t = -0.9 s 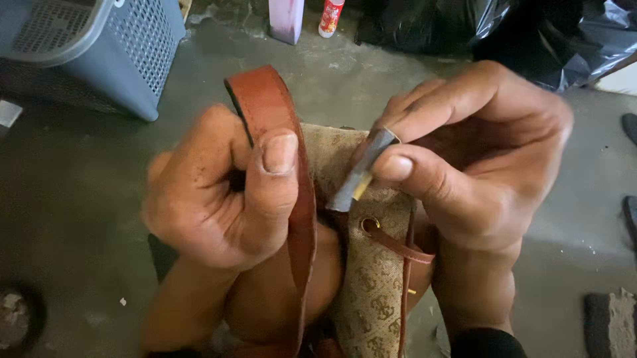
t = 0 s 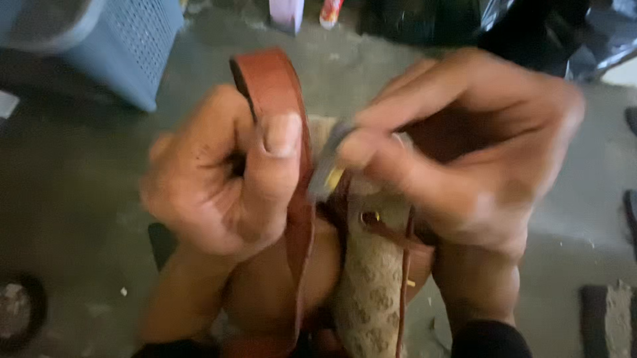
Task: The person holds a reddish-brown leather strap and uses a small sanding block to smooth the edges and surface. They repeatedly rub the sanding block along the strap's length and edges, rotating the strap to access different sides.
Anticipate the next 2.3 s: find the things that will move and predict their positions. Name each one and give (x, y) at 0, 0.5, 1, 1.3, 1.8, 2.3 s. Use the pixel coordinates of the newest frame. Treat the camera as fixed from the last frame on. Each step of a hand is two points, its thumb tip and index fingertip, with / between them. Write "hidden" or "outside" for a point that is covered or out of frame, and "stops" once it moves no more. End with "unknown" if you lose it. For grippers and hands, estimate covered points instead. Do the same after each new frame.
small gray and yellow sanding block: (330, 164) (323, 180) (300, 195) (323, 165) (369, 136) (329, 143)
left hand: (282, 126)/(249, 182) (284, 117)/(257, 175) (277, 106)/(245, 172) (280, 118)/(250, 178) (280, 120)/(247, 182) (267, 111)/(252, 171)
right hand: (335, 154)/(363, 133) (312, 183)/(337, 152) (301, 182)/(326, 150) (342, 132)/(371, 109) (389, 124)/(419, 105) (327, 143)/(357, 134)

